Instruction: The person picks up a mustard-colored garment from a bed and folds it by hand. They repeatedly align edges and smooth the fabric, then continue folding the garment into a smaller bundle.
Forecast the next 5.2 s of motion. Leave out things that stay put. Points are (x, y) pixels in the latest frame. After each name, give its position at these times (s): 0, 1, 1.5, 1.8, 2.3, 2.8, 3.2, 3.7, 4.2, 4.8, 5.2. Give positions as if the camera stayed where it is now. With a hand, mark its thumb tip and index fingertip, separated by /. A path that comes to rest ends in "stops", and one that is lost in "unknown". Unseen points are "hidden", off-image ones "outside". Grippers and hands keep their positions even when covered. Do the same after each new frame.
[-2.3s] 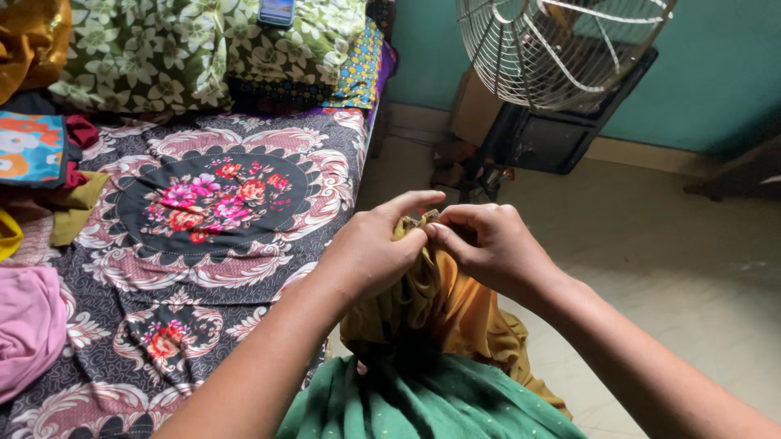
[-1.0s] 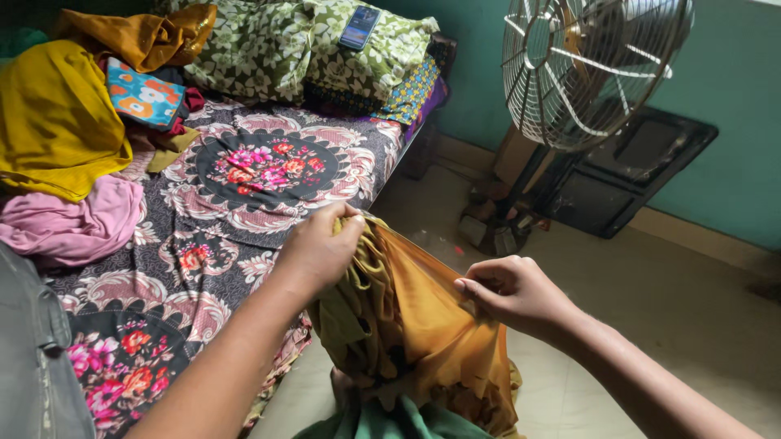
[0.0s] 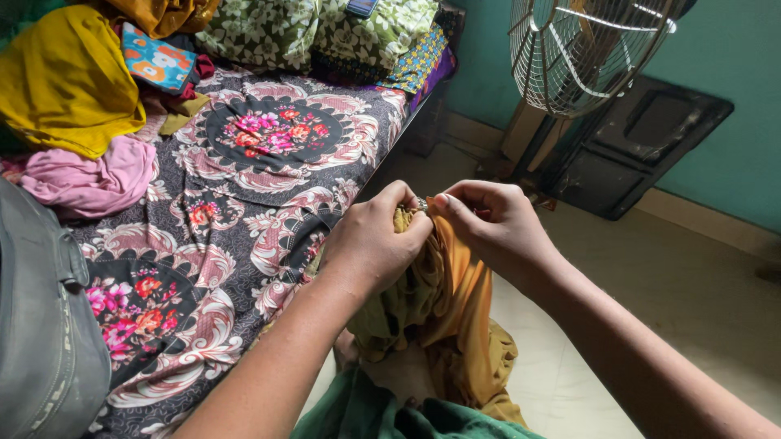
mustard-colored garment: (430, 293) (412, 295) (408, 282) (409, 287) (405, 289) (436, 307) (438, 313) (427, 311) (422, 299) (392, 281) (370, 260)
left hand: (423, 213)/(409, 209) (398, 205)/(397, 210) (360, 193)/(358, 199) (344, 188)/(342, 198) (328, 196)/(329, 207) (421, 241)/(430, 209) (435, 243)/(429, 240) (412, 230)/(406, 229) (398, 224)/(390, 225) (341, 201)/(345, 208) (300, 172)/(307, 186)
right hand: (441, 201)/(435, 209) (430, 234)/(434, 212) (452, 257)/(468, 265) (469, 266)/(477, 280) (467, 258)/(468, 271) (448, 223)/(445, 232) (435, 237)/(436, 241) (448, 267)/(446, 267) (465, 258)/(460, 259) (450, 273)/(453, 283) (430, 254)/(429, 254)

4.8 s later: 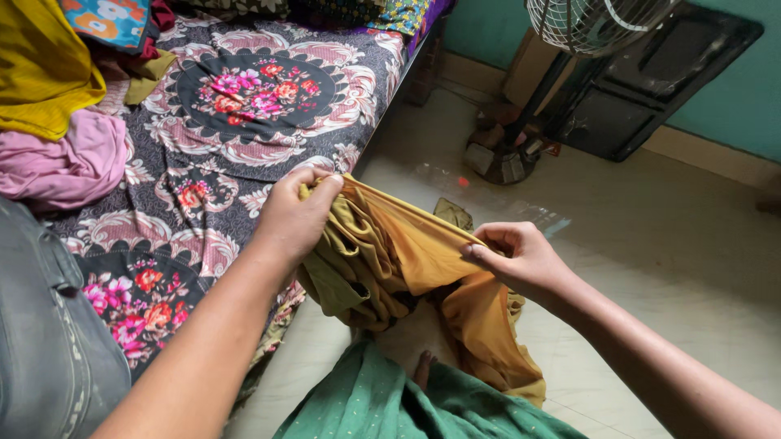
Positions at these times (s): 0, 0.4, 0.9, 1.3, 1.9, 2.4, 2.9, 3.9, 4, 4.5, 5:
mustard-colored garment: (403, 262) (377, 242) (396, 208) (367, 198) (351, 183) (351, 176) (353, 170) (383, 205) (385, 208) (401, 240) (401, 284)
left hand: (338, 178)/(343, 185) (285, 147)/(296, 162) (367, 148)/(374, 124) (364, 137)/(376, 139) (312, 98)/(321, 106) (288, 74)/(302, 86) (337, 106)/(337, 115) (355, 117)/(355, 127) (352, 119)/(352, 128) (340, 150)/(345, 161) (291, 202)/(304, 214)
right hand: (465, 249)/(468, 257) (442, 230)/(441, 228) (406, 135)/(401, 140) (370, 140)/(385, 142) (390, 165)/(403, 191) (432, 171)/(433, 193) (374, 94)/(373, 113) (412, 154)/(424, 173) (418, 162)/(430, 183) (448, 197)/(461, 217) (475, 257)/(482, 280)

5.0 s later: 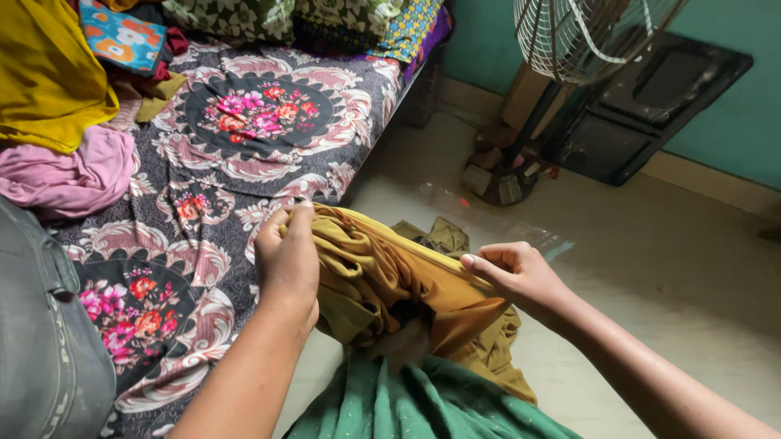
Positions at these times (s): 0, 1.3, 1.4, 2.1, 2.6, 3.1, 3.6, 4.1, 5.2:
mustard-colored garment: (400, 283) (496, 350) (490, 352) (433, 298) (386, 260) (387, 229) (379, 191) (357, 179) (375, 198)
left hand: (304, 206)/(315, 217) (512, 269)/(506, 263) (505, 268)/(498, 263) (389, 220)/(381, 225) (277, 174)/(289, 186) (322, 149)/(323, 164) (348, 134)/(349, 138) (360, 121)/(369, 121) (338, 118)/(337, 125)
right hand: (469, 261)/(475, 283) (517, 279)/(516, 272) (507, 284)/(514, 270) (474, 284)/(499, 288) (453, 273)/(478, 276) (436, 185)/(436, 197) (401, 132)/(398, 140) (374, 125)/(374, 132) (414, 182)/(435, 203)

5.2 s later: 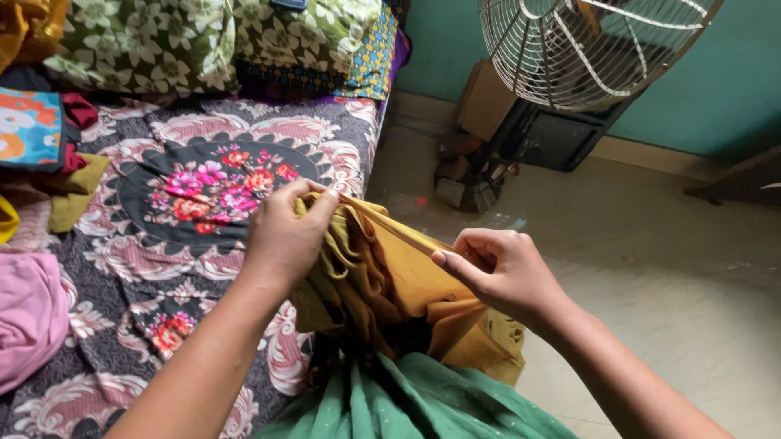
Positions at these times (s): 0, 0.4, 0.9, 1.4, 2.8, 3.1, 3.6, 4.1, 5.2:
mustard-colored garment: (393, 280) (429, 303) (509, 349) (547, 409) (475, 371) (464, 353) (503, 367) (512, 391) (522, 419)
left hand: (331, 195)/(325, 198) (353, 210)/(348, 219) (482, 264)/(455, 272) (546, 327)/(531, 292) (421, 258)/(423, 264) (401, 250)/(407, 258) (486, 287)/(468, 289) (524, 315)/(530, 278) (508, 320)/(484, 313)
right hand: (438, 257)/(461, 273) (505, 268)/(508, 283) (534, 254)/(520, 265) (537, 325)/(518, 315) (545, 343)/(553, 367) (546, 330)/(546, 350) (556, 290)/(543, 307) (521, 311)/(500, 299) (536, 336)/(531, 314)

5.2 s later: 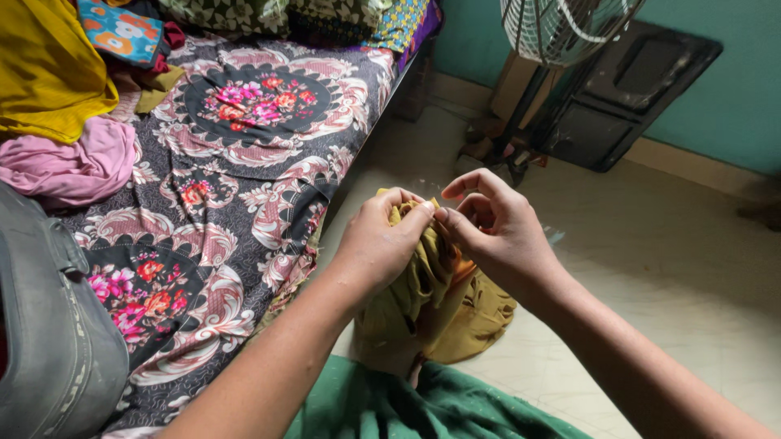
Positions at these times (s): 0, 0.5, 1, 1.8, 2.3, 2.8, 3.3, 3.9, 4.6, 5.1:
mustard-colored garment: (425, 287) (417, 268) (419, 253) (420, 250) (429, 253) (418, 232) (389, 233) (370, 242) (386, 252) (392, 268)
left hand: (427, 206)/(420, 209) (379, 174)/(382, 186) (374, 140)/(374, 155) (451, 190)/(466, 178) (469, 207)/(470, 206) (424, 144)/(430, 151) (358, 137)/(369, 144) (307, 157)/(315, 162) (362, 189)/(364, 169) (386, 200)/(390, 198)
right hand: (440, 213)/(445, 201) (465, 238)/(476, 249) (495, 253)/(491, 263) (456, 184)/(450, 187) (476, 222)/(501, 228) (485, 269)/(490, 289) (480, 262)/(475, 257) (493, 233)/(484, 233) (403, 189)/(391, 190) (397, 194)/(388, 183)

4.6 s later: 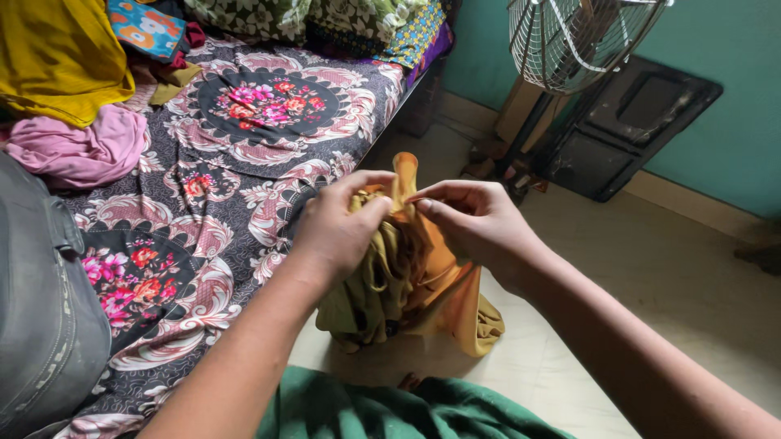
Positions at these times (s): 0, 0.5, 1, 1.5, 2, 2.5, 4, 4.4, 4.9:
mustard-colored garment: (403, 266) (408, 282) (409, 272) (408, 267) (400, 250) (395, 254) (388, 236) (405, 230) (417, 226)
left hand: (384, 203)/(386, 184) (407, 215)/(409, 214) (394, 195)/(391, 200) (389, 177)/(387, 196) (349, 152)/(349, 174) (402, 199)/(400, 179) (373, 150)/(372, 150) (385, 152)/(377, 149) (429, 175)/(421, 172)
right hand: (424, 205)/(411, 206) (418, 210)/(410, 199) (450, 264)/(454, 270) (455, 256)/(467, 271) (474, 240)/(476, 249) (409, 184)/(411, 176) (461, 256)/(472, 278) (483, 218)/(475, 222) (426, 228)/(425, 188)

